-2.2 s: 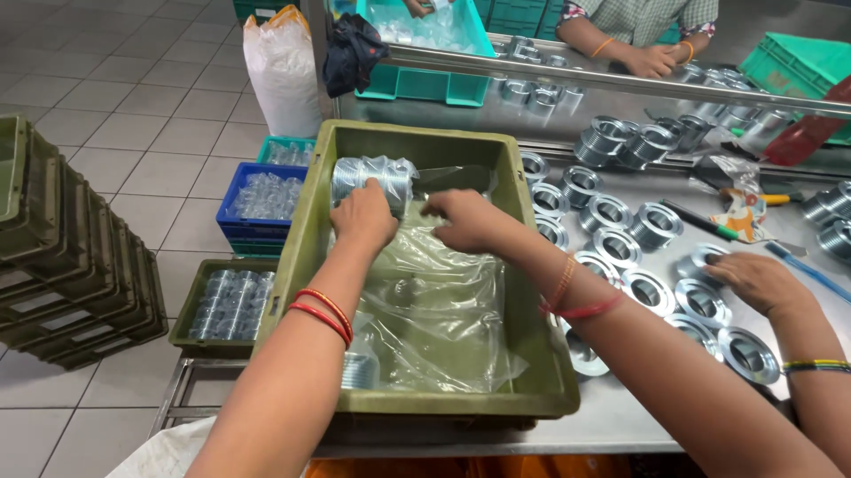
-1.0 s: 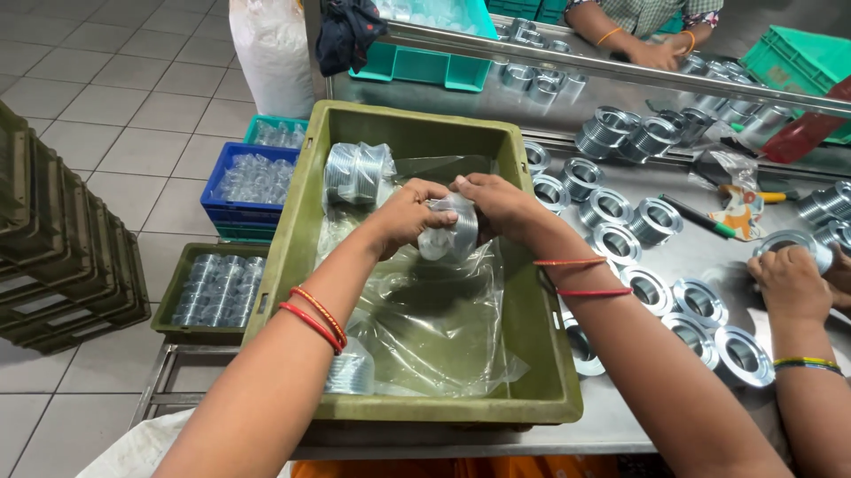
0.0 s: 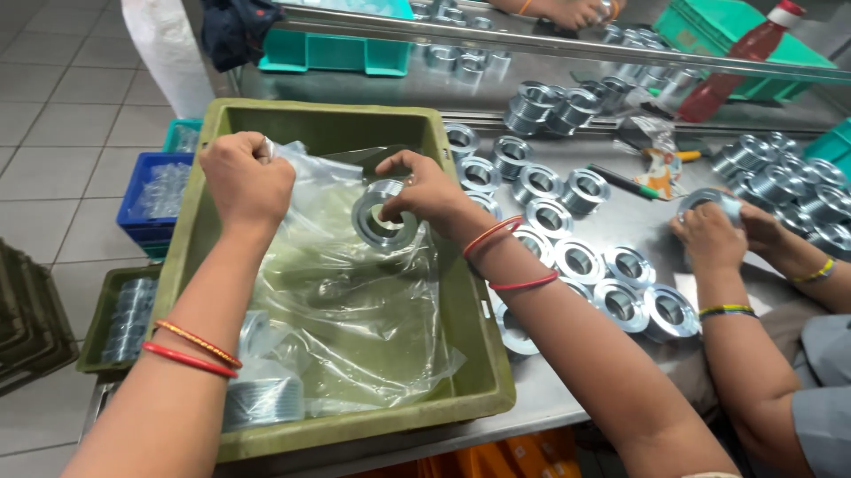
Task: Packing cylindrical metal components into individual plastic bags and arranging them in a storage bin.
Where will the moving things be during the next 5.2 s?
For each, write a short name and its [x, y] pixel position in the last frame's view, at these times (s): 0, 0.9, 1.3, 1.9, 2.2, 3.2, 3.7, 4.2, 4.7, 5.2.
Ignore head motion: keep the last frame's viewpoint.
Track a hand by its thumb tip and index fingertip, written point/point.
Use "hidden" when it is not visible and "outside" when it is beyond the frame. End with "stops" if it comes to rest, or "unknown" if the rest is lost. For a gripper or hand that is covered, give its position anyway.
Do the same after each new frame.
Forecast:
cylindrical metal component: [386, 216] [492, 252] [481, 243] [479, 242] [477, 244] [473, 243] [479, 257] stops
clear plastic bag: [308, 179] [305, 224] [302, 242] [296, 242] [294, 244] [296, 242] [305, 244] [318, 231] [304, 220] [310, 231]
cylindrical metal component: [585, 190] [585, 190] [585, 190] [585, 190] [585, 190] [585, 190] [578, 179] [591, 178] [640, 217] [647, 220]
cylindrical metal component: [548, 219] [548, 219] [548, 219] [548, 219] [548, 219] [548, 219] [542, 206] [563, 206] [591, 219] [604, 214]
left hand: [275, 163]/[265, 173] [318, 209]/[287, 179] [304, 205]/[290, 174] [296, 203]/[287, 174] [297, 205]/[288, 175] [299, 210]/[289, 181] [298, 210]/[290, 176] [308, 213]/[289, 179] [285, 202]/[281, 167] [292, 202]/[290, 169]
right hand: [383, 213]/[378, 175] [484, 242]/[483, 225] [477, 248]/[475, 237] [467, 248]/[480, 228] [474, 248]/[473, 229] [469, 246]/[473, 236] [531, 205]/[548, 184] [563, 203]/[578, 190] [598, 224]/[619, 219] [555, 264]/[572, 245]

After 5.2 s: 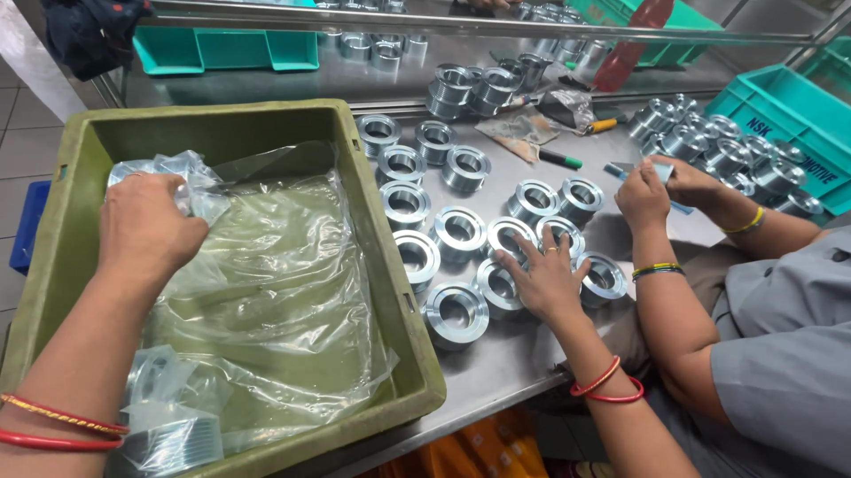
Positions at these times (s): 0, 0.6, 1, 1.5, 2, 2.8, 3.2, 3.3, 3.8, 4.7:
cylindrical metal component: [166, 173] [166, 173] [166, 173] [196, 198] [225, 224] [297, 212] [282, 196] [291, 202] [308, 189] [429, 161]
clear plastic bag: [199, 259] [201, 230] [199, 209] [205, 251] [209, 289] [227, 297] [262, 268] [264, 272] [253, 254] [186, 191]
left hand: [189, 222]/[184, 183] [185, 215]/[175, 174] [183, 214]/[162, 198] [173, 226]/[163, 218] [219, 236]/[209, 231] [254, 176]/[275, 234] [259, 172]/[268, 214] [256, 173]/[258, 209] [218, 156]/[237, 191] [174, 194]/[159, 196]
right hand: [497, 257]/[513, 235] [505, 238]/[524, 224] [387, 177]/[395, 152] [203, 212]/[148, 163] [251, 226]/[240, 202] [310, 185]/[310, 181] [316, 151]/[292, 188] [305, 155]/[280, 194] [296, 204]/[289, 198] [446, 156]/[434, 120]

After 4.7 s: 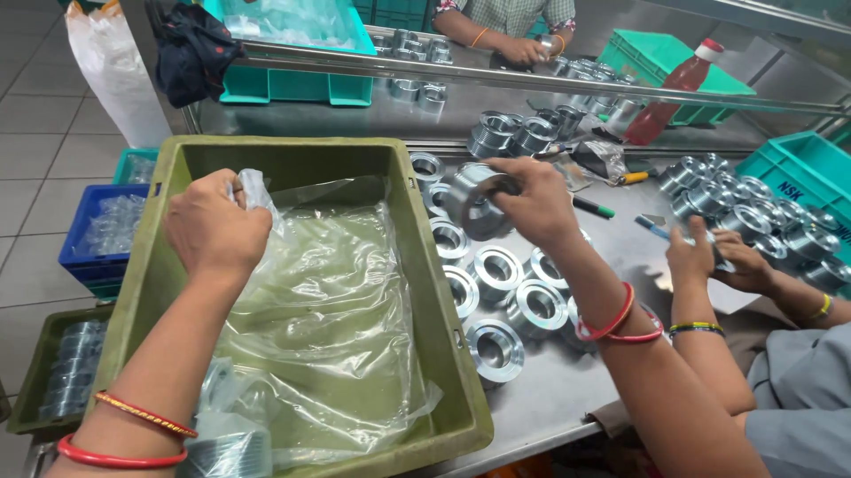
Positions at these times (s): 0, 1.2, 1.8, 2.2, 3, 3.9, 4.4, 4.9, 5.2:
cylindrical metal component: [479, 202] [491, 226] [490, 228] [539, 233] [556, 234] stops
cylindrical metal component: [212, 206] [212, 206] [212, 206] [212, 206] [212, 206] [222, 205] [322, 218] [355, 222] [353, 219]
clear plastic bag: [261, 212] [278, 226] [274, 222] [268, 218] hidden hidden [303, 308] [316, 303] [326, 296]
left hand: [250, 214]/[239, 215] [265, 221]/[260, 215] [262, 224]/[258, 214] [264, 211]/[250, 210] [329, 281]/[335, 263] [302, 309]/[313, 305] [327, 286]/[306, 263] [367, 248]/[347, 252] [355, 226]/[352, 252]
right hand: [493, 197]/[483, 165] [494, 223]/[508, 212] [495, 228]/[507, 221] [547, 230]/[574, 219] [301, 197]/[294, 174] [230, 216]/[249, 172] [337, 202]/[350, 177] [382, 204]/[387, 183] [379, 204]/[379, 185]

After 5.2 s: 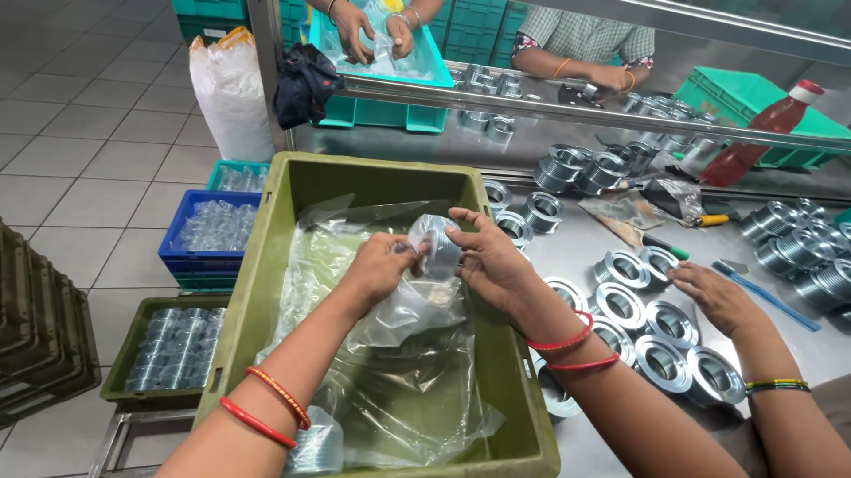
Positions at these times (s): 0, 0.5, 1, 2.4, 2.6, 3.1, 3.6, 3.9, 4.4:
cylindrical metal component: [435, 244] [425, 251] [519, 219] [564, 250] stops
cylindrical metal component: hidden hidden hidden hidden hidden [335, 394] [340, 335] [352, 316] [404, 295]
clear plastic bag: [396, 313] [380, 297] [385, 270] [367, 219] [366, 212] [369, 227] [365, 227] [370, 227] [358, 234]
left hand: [429, 250]/[422, 274] [386, 233]/[379, 245] [372, 247]/[353, 246] [360, 226]/[356, 205] [358, 229]/[355, 205] [353, 223]/[353, 198] [355, 226]/[355, 211] [355, 227]/[353, 213] [360, 231]/[340, 226]
right hand: [452, 231]/[451, 212] [453, 212]/[440, 217] [523, 217]/[534, 183] [568, 241]/[582, 233] [504, 240]/[502, 227] [353, 391]/[333, 388] [387, 303]/[391, 316] [368, 298]/[378, 275] [419, 275]/[434, 249]

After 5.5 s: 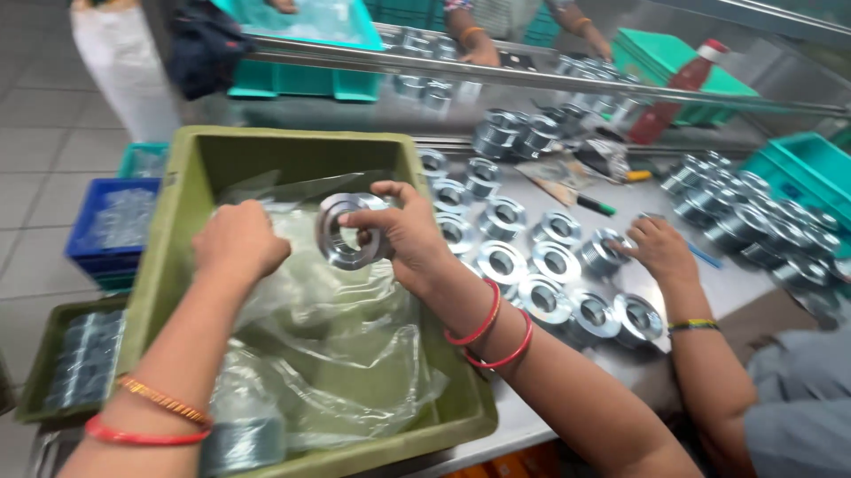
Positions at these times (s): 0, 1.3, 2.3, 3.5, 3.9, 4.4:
cylindrical metal component: [352, 231] [571, 359] stops
cylindrical metal component: [245, 443] hidden hidden [229, 458] [319, 351] [355, 323]
clear plastic bag: [286, 252] [295, 283] [307, 273] [280, 242] [284, 305] [311, 339]
left hand: [275, 247]/[261, 234] [293, 265]/[277, 240] [302, 266]/[278, 242] [260, 226]/[263, 209] [289, 262]/[306, 251] [358, 304]/[343, 296]
right hand: [351, 219]/[373, 186] [572, 345]/[585, 328] [612, 289]/[604, 246] [250, 449]/[265, 410] [331, 320]/[352, 321] [352, 289]/[358, 284]

